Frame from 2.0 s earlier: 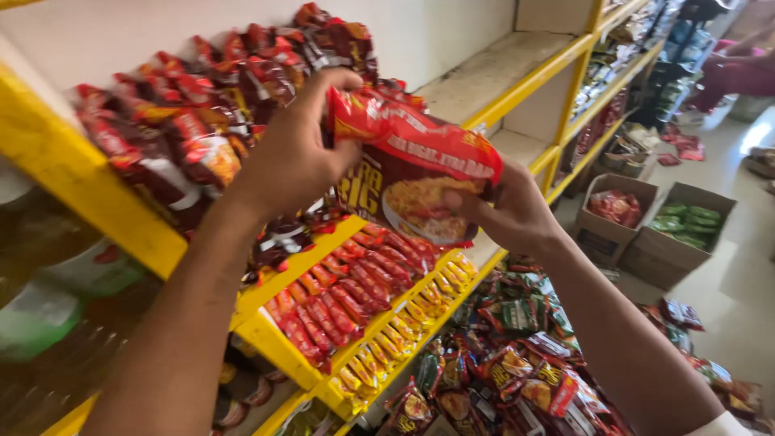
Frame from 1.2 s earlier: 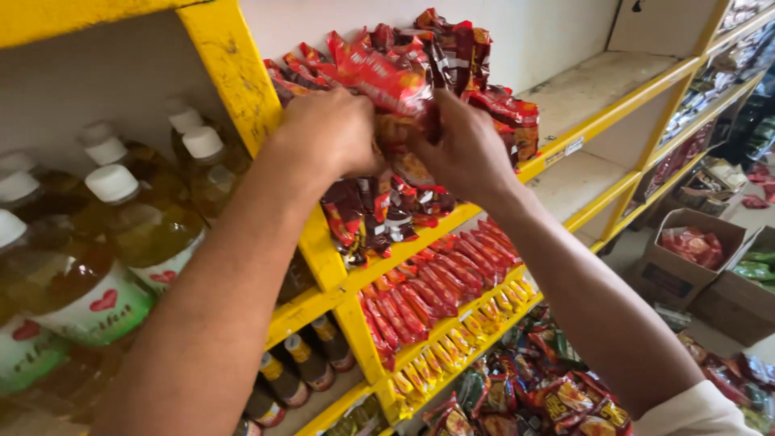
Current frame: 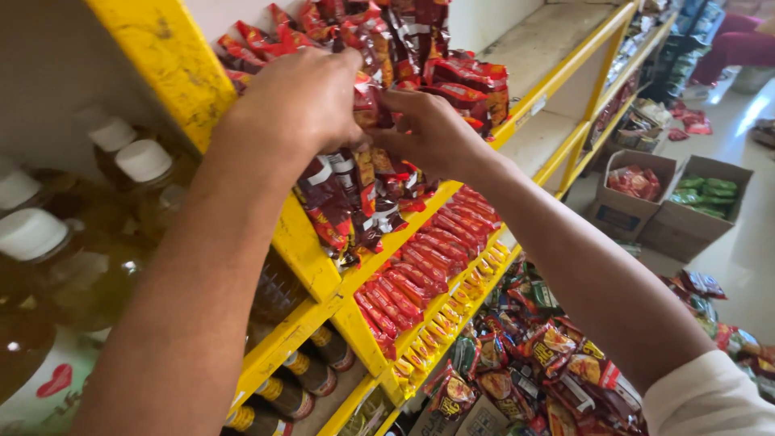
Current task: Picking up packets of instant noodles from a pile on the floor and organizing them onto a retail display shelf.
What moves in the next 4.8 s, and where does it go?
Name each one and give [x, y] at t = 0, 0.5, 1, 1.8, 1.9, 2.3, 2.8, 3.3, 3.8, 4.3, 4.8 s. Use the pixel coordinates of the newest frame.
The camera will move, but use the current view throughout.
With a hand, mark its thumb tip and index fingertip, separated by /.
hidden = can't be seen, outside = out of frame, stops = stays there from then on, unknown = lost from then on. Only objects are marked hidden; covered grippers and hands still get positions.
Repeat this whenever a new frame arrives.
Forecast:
red and maroon noodle packet: [367, 109] [360, 113] [353, 108] [346, 108] [346, 108] [349, 108] [360, 104] hidden hidden hidden hidden
left hand: [356, 143]/[341, 77] [344, 138]/[346, 55] [334, 135]/[322, 64] [333, 142]/[308, 68] [335, 142]/[311, 64] [337, 144]/[314, 61] [374, 131]/[337, 29] [533, 157]/[525, 126] [630, 346]/[623, 328] outside [596, 435]/outside
right hand: [367, 142]/[369, 116] [361, 139]/[372, 119] [364, 150]/[362, 117] [356, 149]/[351, 104] [357, 149]/[353, 103] [358, 152]/[358, 108] [363, 164]/[365, 97] [518, 174]/[526, 125] [649, 321]/[653, 306] outside outside/[610, 404]

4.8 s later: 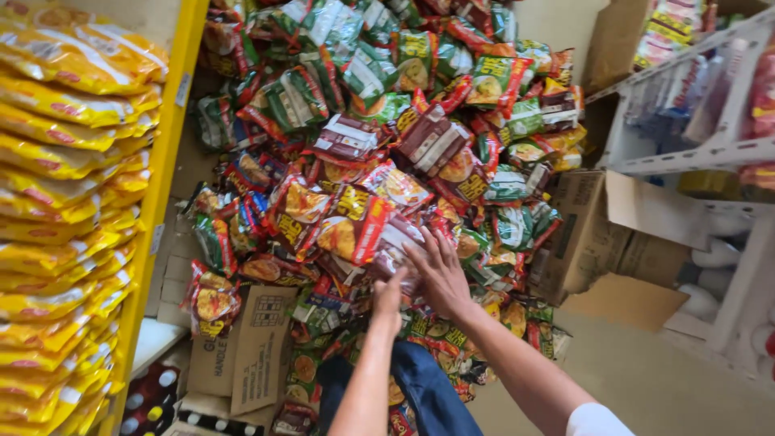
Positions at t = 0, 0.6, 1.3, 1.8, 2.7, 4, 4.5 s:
red and maroon noodle packet: [397, 252] [403, 261] [379, 287] hidden hidden hidden hidden
left hand: [404, 268]/[405, 268] [380, 255]/[383, 247] [334, 288]/[331, 257] unknown
right hand: [422, 279]/[408, 241] [413, 271]/[407, 257] [408, 264]/[401, 263] outside/[31, 375] unknown

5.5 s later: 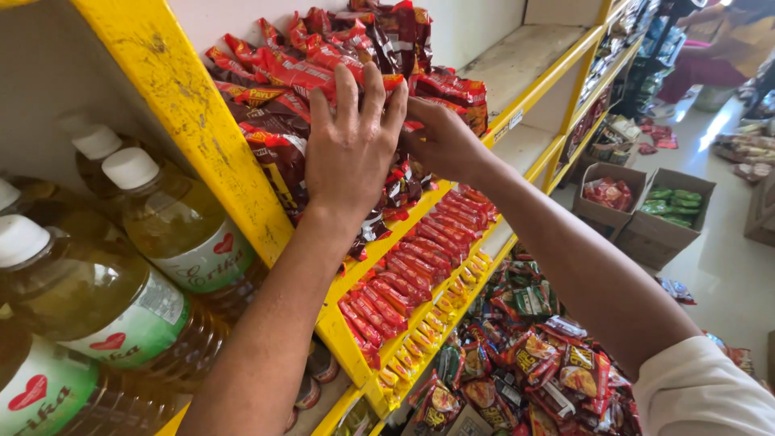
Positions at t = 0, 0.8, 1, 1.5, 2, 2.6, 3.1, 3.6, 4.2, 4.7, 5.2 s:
red and maroon noodle packet: [317, 87] [320, 77] [317, 79] [304, 79] [367, 140] stops
red and maroon noodle packet: [582, 371] [582, 371] [582, 371] [582, 371] [582, 371] [582, 371] [582, 371] [574, 380] [580, 369] [581, 389] [587, 387]
left hand: [377, 125]/[400, 77] [385, 131]/[398, 86] [388, 140]/[395, 88] [393, 157]/[395, 84] [424, 161]/[424, 129] [530, 314]/[523, 299] [585, 424]/[575, 421] [568, 401]/[538, 393] [609, 396]/[577, 383] [571, 391]/[559, 386] [566, 382]/[555, 392]
right hand: [391, 132]/[379, 106] [396, 138]/[393, 100] [396, 140]/[391, 105] [395, 144]/[391, 107] [420, 162]/[413, 119] [536, 268]/[531, 249] [598, 367]/[594, 362] [597, 407]/[596, 402] [607, 415]/[596, 410] [601, 424]/[600, 401] [604, 408]/[597, 407]

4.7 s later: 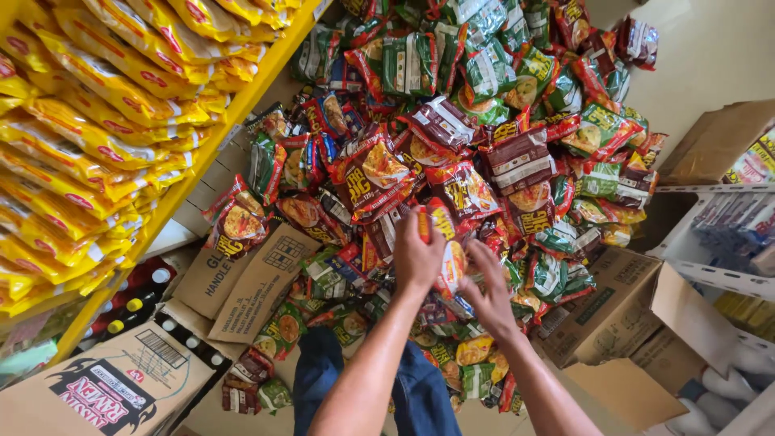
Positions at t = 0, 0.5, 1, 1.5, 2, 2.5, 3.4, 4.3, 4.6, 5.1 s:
red and maroon noodle packet: [443, 248] [454, 247] [437, 249] [355, 302] hidden hidden hidden hidden hidden hidden
left hand: [435, 226]/[422, 212] [429, 219]/[411, 222] [405, 209]/[411, 203] [327, 255]/[338, 210] unknown
right hand: [462, 278]/[475, 241] [475, 257]/[468, 247] [468, 246]/[451, 244] [422, 269]/[416, 241] unknown

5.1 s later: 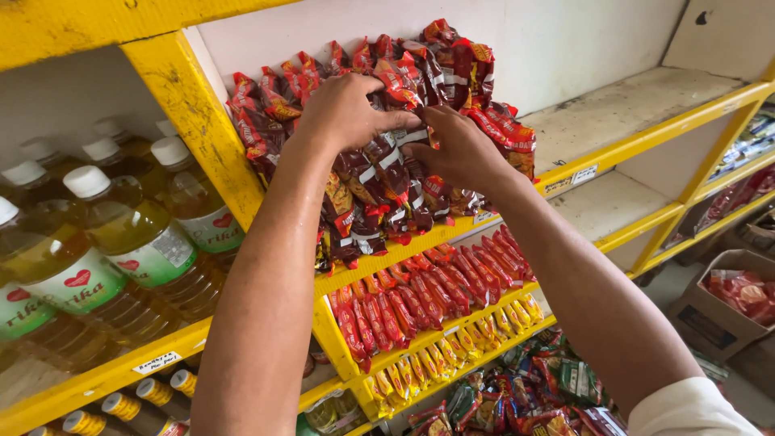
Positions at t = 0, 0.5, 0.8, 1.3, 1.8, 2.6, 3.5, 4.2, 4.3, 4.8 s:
red and maroon noodle packet: [397, 109] [389, 108] [390, 105] [369, 110] [354, 125] [354, 125] [354, 125] hidden hidden hidden
left hand: [418, 127]/[387, 101] [409, 142]/[373, 61] [391, 144]/[348, 93] [372, 147]/[299, 94] [326, 185]/[264, 143] [323, 181]/[267, 143] [334, 183]/[268, 135] [432, 231]/[390, 204] [473, 248]/[436, 219] [617, 428]/[605, 407]
right hand: [406, 152]/[417, 121] [399, 155]/[414, 128] [405, 149]/[414, 118] [370, 159]/[408, 74] [342, 184]/[382, 77] [345, 178]/[362, 97] [354, 175]/[369, 92] [402, 204]/[427, 124] [446, 218]/[474, 147] [662, 381]/[660, 361]

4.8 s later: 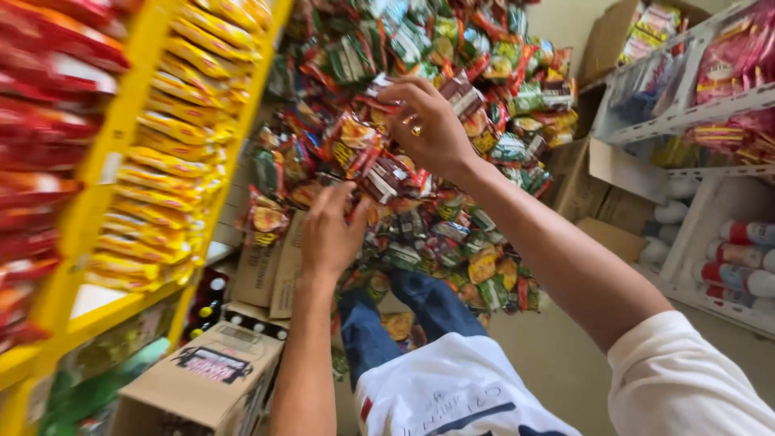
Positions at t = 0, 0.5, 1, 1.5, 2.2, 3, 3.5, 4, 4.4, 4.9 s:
red and maroon noodle packet: hidden [423, 139] [424, 142] [425, 155] [403, 172] [409, 175] [387, 143] [232, 6] outside hidden
left hand: [365, 203]/[350, 185] [426, 183]/[418, 171] [421, 160]/[426, 144] [412, 170]/[421, 172] [400, 173]/[403, 178] [395, 175]/[397, 177] [356, 149]/[360, 141] outside unknown
right hand: [391, 122]/[381, 96] [447, 194]/[445, 192] [446, 182]/[446, 173] [439, 156]/[435, 153] [424, 173]/[429, 153] [435, 175]/[428, 167] [418, 144]/[410, 121] [325, 44]/outside unknown

